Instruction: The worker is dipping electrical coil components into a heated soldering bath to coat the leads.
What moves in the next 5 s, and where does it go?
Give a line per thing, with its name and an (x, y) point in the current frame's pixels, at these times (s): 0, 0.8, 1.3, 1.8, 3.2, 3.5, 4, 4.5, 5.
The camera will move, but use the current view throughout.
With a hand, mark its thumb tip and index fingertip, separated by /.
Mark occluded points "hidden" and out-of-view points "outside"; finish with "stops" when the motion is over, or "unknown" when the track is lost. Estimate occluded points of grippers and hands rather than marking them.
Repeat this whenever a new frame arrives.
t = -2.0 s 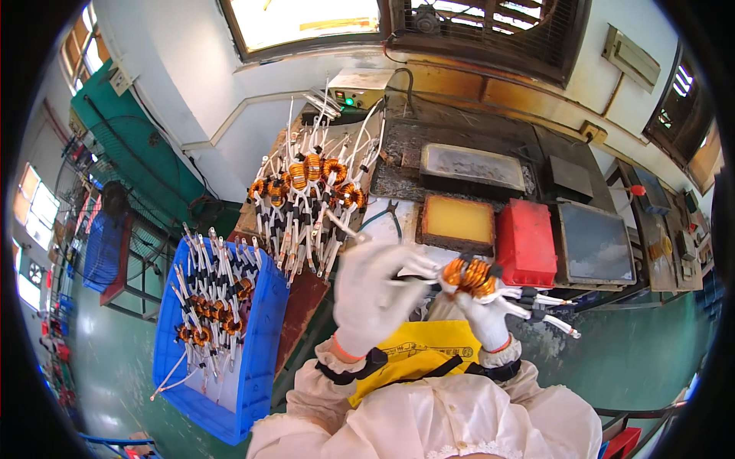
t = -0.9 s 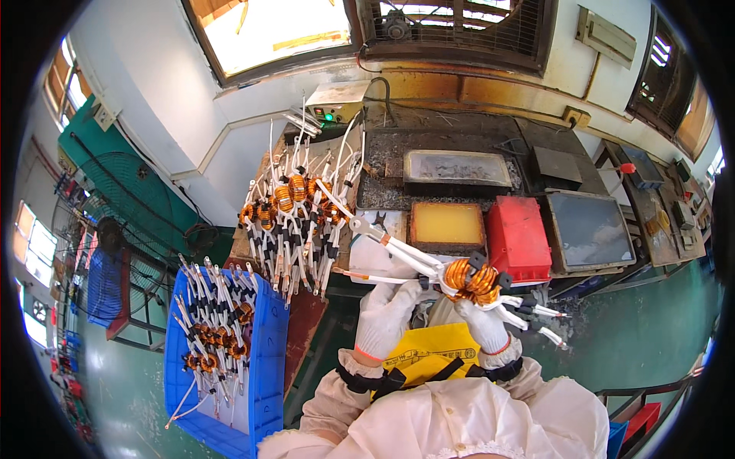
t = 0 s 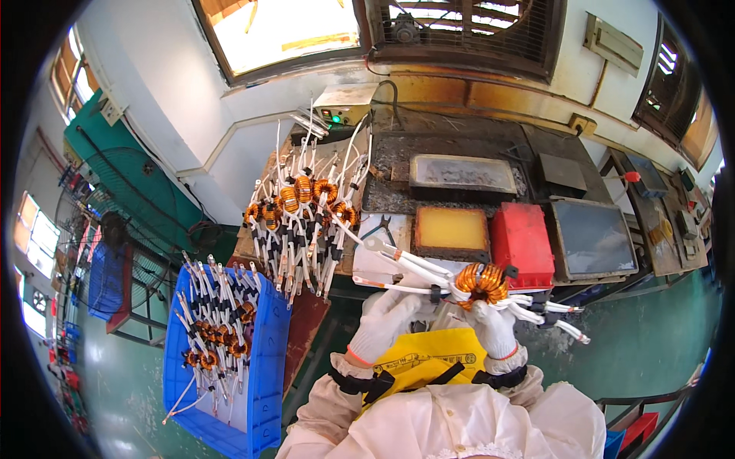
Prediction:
copper toroidal coil with white leads: (481, 285) (523, 284) (519, 283) (507, 287) (504, 258) (505, 258) (503, 259) (513, 250) (532, 203)
left hand: (410, 297)/(422, 287) (304, 261)/(314, 262) (331, 266)/(346, 261) (363, 257)/(377, 258) (425, 259)/(430, 267) (426, 259)/(431, 267) (426, 260)/(431, 268) (430, 254)/(437, 262) (466, 203)/(472, 206)
right hand: (476, 304)/(475, 287) (532, 291)/(515, 284) (526, 292)/(514, 284) (512, 309)/(504, 285) (491, 268)/(497, 264) (492, 267)/(498, 264) (490, 266)/(494, 266) (505, 261)/(510, 257) (535, 200)/(528, 204)

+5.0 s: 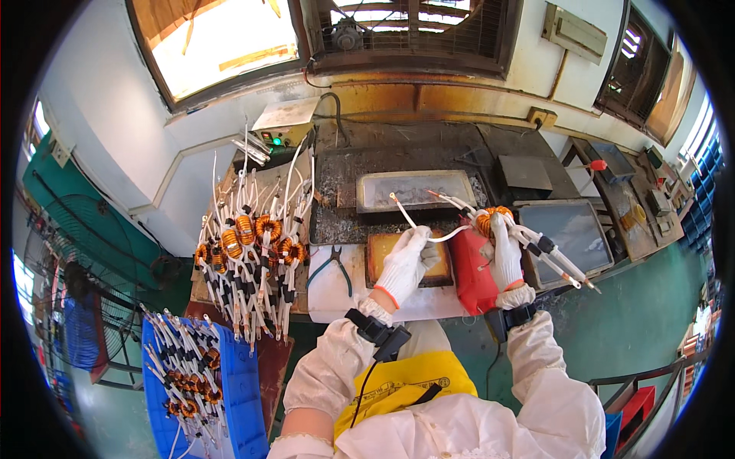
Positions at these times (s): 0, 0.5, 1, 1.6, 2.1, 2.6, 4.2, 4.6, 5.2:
copper toroidal coil with white leads: (494, 221) (491, 208) (487, 210) (484, 211) (481, 210) (480, 211) (478, 209) stops
left hand: (420, 231)/(427, 232) (437, 224)/(440, 230) (439, 222)/(444, 228) (442, 219)/(446, 226) (432, 214)/(439, 220) (415, 212)/(423, 217) stops
right hand: (497, 217)/(489, 220) (497, 199)/(489, 206) (496, 197)/(487, 204) (495, 198)/(486, 204) (493, 198)/(484, 206) (480, 203)/(477, 216) (472, 204)/(475, 221) (471, 208)/(473, 224) (472, 202)/(473, 217)

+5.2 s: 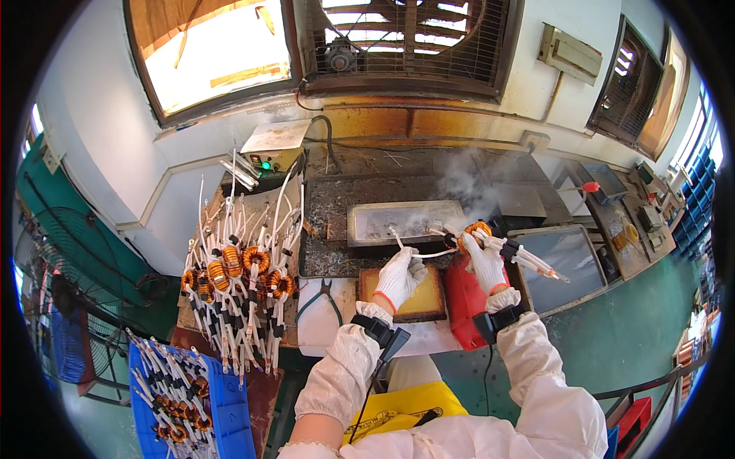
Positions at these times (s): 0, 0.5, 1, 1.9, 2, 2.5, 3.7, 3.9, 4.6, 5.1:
copper toroidal coil with white leads: (477, 236) (485, 239) (492, 244) (531, 296) (533, 301) (523, 333) (510, 336) (512, 338) (513, 348) (514, 348)
left hand: (407, 248)/(413, 251) (412, 254)/(420, 256) (417, 258)/(425, 261) (480, 309)/(491, 318) (482, 315)/(493, 323) (504, 326)/(520, 329) (507, 338)/(502, 342) (515, 342)/(500, 339) (519, 354)/(503, 345) (509, 349)/(497, 348)
right hand: (468, 234)/(468, 249) (475, 239)/(477, 247) (482, 245)/(483, 252) (551, 293)/(528, 280) (553, 296)/(531, 282) (539, 340)/(536, 324) (518, 367)/(517, 368) (559, 369)/(562, 367) (551, 355)/(563, 340) (575, 361)/(585, 349)

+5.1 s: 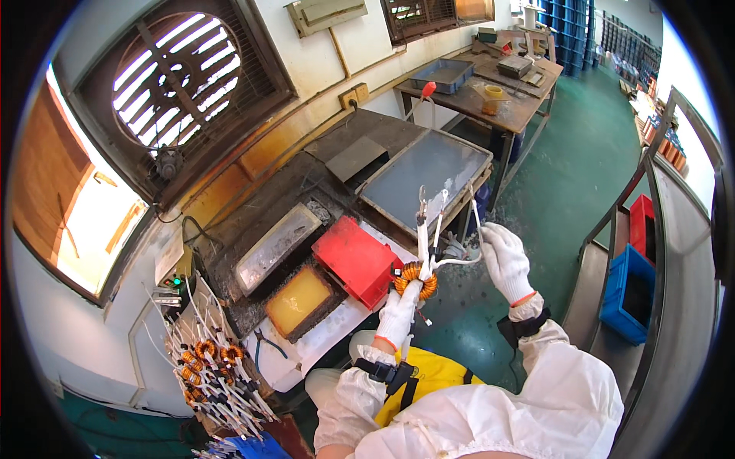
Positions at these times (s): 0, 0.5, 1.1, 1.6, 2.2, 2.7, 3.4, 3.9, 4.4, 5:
copper toroidal coil with white leads: (415, 281) (416, 289) (418, 286) (407, 291) (290, 308) (203, 388) (186, 376) (189, 373) (185, 371) (190, 379)
left hand: (413, 284)/(413, 288) (417, 294)/(412, 292) (411, 287)/(428, 294) (411, 292)/(409, 298) (307, 301)/(304, 298) (221, 383)/(213, 381) (201, 373)/(188, 381) (203, 372)/(190, 377) (205, 385)/(192, 384) (220, 397)/(211, 393)
right hand: (485, 248)/(486, 232) (497, 230)/(493, 234) (463, 256)/(452, 246) (415, 270)/(405, 266) (343, 271)/(341, 246) (356, 254)/(352, 251) (360, 253)/(358, 248) stops

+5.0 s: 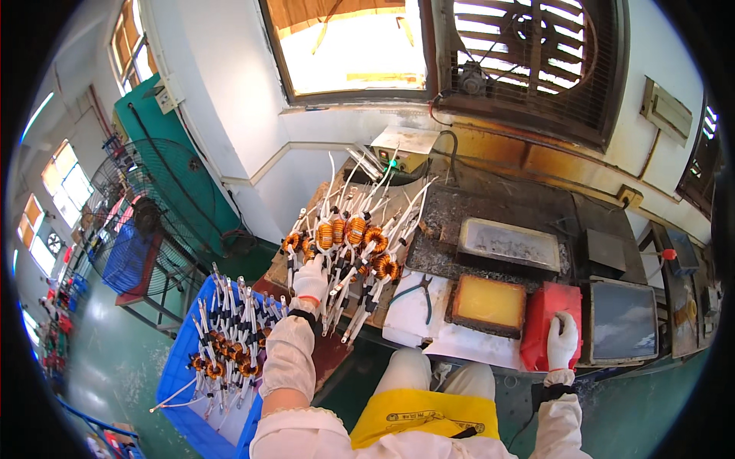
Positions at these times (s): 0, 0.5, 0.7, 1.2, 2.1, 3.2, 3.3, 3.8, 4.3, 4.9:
left hand: (325, 270)/(320, 259) (327, 260)/(319, 249) (324, 259)/(313, 246) (261, 343)/(252, 335) (250, 391)/(254, 400) (195, 368)/(194, 370) (191, 374)/(190, 374) (213, 376)/(208, 374) (218, 373)/(200, 367) (215, 374)/(208, 370)
right hand: (557, 320)/(559, 315) (558, 317)/(560, 312) (558, 316)/(560, 311) (559, 313)/(559, 308) (562, 310)/(564, 302) (565, 309)/(567, 302) (564, 308)/(566, 301) (572, 308)/(574, 301) (571, 308)/(573, 303) (564, 310)/(567, 305)

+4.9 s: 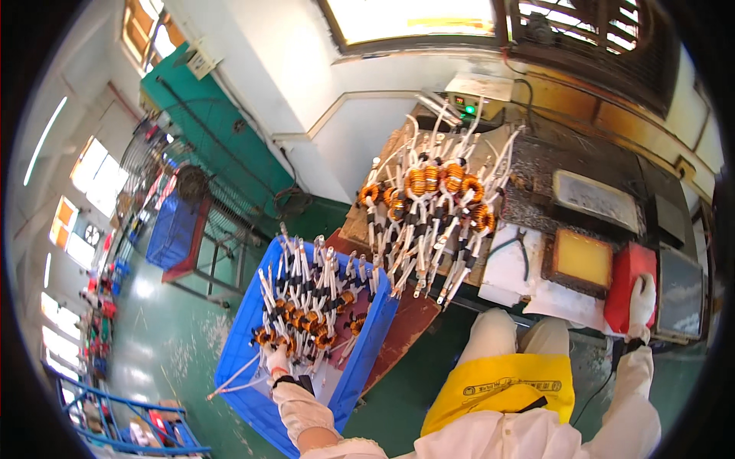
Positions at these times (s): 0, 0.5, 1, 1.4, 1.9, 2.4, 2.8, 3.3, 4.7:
copper toroidal coil with white leads: (265, 337) (273, 343) (333, 360) (494, 349) (535, 356) (570, 360) (598, 328) (603, 334) (611, 349)
left hand: (280, 345)/(273, 341) (271, 333)/(268, 337) (316, 331)/(310, 339) (466, 326)/(463, 337) (514, 336)/(513, 343) (588, 360)/(589, 350) (511, 330)/(516, 327) (555, 332)/(548, 327) (529, 300)/(534, 297)
right hand: (640, 279)/(642, 275) (639, 280)/(641, 276) (611, 277)/(610, 271) (569, 315)/(562, 300) (609, 314)/(586, 315) (540, 375)/(558, 344) (589, 350)/(587, 321) (582, 356)/(597, 321) (604, 356)/(608, 337)

